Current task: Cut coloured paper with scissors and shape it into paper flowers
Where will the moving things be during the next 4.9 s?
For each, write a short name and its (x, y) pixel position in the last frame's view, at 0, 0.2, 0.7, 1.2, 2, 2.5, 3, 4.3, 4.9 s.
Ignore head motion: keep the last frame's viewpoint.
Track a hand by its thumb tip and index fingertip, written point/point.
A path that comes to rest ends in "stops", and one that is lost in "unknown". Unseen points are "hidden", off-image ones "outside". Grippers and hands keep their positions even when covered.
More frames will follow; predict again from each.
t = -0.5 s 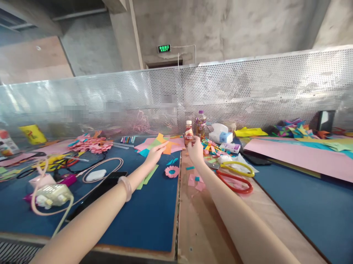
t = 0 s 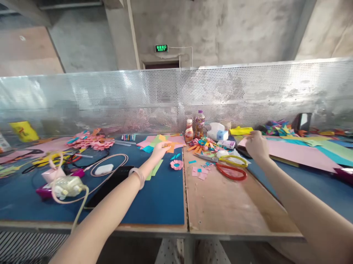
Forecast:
right hand: (251, 140)/(249, 134) (260, 157)/(255, 150) (254, 155)/(250, 149) (253, 156)/(248, 149) (254, 156)/(250, 148) (258, 153)/(257, 147) (236, 148)/(252, 147) (237, 139)/(251, 144) (242, 140)/(249, 143)

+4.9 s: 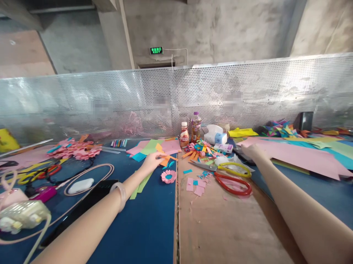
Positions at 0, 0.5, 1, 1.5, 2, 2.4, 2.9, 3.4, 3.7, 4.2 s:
scissors with red and yellow handles: (222, 174) (222, 174) (217, 168) (188, 157) (187, 160) (180, 161) (187, 162) (185, 166) (187, 165) (185, 167)
notched piece of orange paper: (164, 156) (163, 155) (161, 151) (154, 143) (157, 143) (154, 138) (149, 136) (147, 134) (150, 134) (151, 131)
left hand: (165, 159)/(167, 156) (164, 157)/(167, 155) (164, 153)/(164, 149) (157, 145)/(157, 139) (160, 146)/(159, 138) (155, 142)/(155, 135) (152, 139)/(149, 132) (152, 137)/(148, 130) (155, 138)/(151, 129) (159, 138)/(153, 126)
right hand: (243, 144)/(250, 147) (220, 174)/(224, 166) (218, 172)/(222, 168) (188, 159)/(188, 163) (184, 165)/(185, 167) (177, 171)/(179, 167) (185, 155)/(180, 168) (179, 179)/(180, 174) (179, 170)/(183, 173) (178, 175)/(180, 175)

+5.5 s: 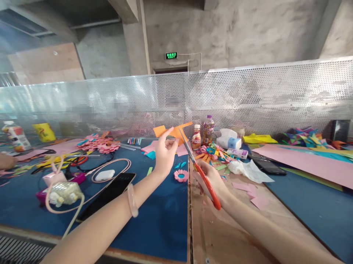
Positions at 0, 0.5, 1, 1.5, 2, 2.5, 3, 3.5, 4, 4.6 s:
notched piece of orange paper: (172, 132) (172, 132) (173, 133) (172, 132) (171, 133) (174, 134) (171, 134) (167, 132) (161, 126) (161, 126)
left hand: (178, 139)/(174, 128) (179, 141)/(174, 129) (179, 141)/(175, 130) (180, 140)/(175, 129) (179, 140)/(174, 129) (182, 142)/(176, 130) (181, 141)/(176, 130) (174, 136)/(171, 127) (167, 130)/(161, 120) (169, 131)/(163, 121)
right hand: (194, 172)/(197, 174) (195, 174)/(197, 175) (195, 173)/(199, 175) (192, 172)/(197, 175) (189, 170)/(195, 174) (191, 166)/(196, 173) (192, 168)/(199, 176) (186, 169)/(193, 173) (189, 166)/(193, 174) (187, 171)/(193, 177)

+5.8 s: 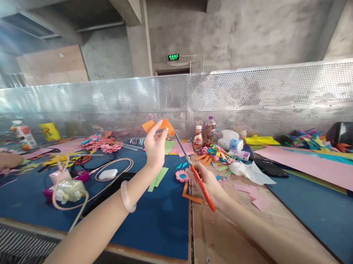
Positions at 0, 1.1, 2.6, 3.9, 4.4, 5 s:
notched piece of orange paper: (160, 125) (166, 128) stops
left hand: (167, 129)/(161, 119) (174, 134)/(169, 124) stops

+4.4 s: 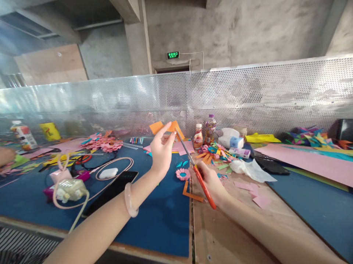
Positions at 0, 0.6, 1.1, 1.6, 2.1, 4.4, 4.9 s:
notched piece of orange paper: (167, 127) (167, 127) (167, 128) (167, 127) (172, 132) hidden (162, 151)
short straight orange paper strip: hidden hidden hidden hidden hidden (174, 162) (175, 171)
left hand: (175, 132)/(170, 122) (175, 133)/(170, 123) (175, 133)/(170, 123) (175, 133)/(170, 123) (181, 139)/(178, 128) (173, 163)/(176, 164) (169, 170)/(174, 171)

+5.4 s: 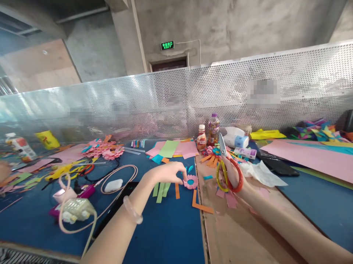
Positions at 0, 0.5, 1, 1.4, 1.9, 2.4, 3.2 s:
L-shaped orange paper strip: (198, 206) (198, 206) (201, 207) (202, 206) (206, 209) (205, 179) (209, 162)
left hand: (182, 185)/(186, 183) (198, 205)/(197, 199) (204, 206)/(207, 205) (208, 208)/(200, 205) (208, 213)/(201, 207) (206, 181)/(202, 180) (206, 167)/(210, 162)

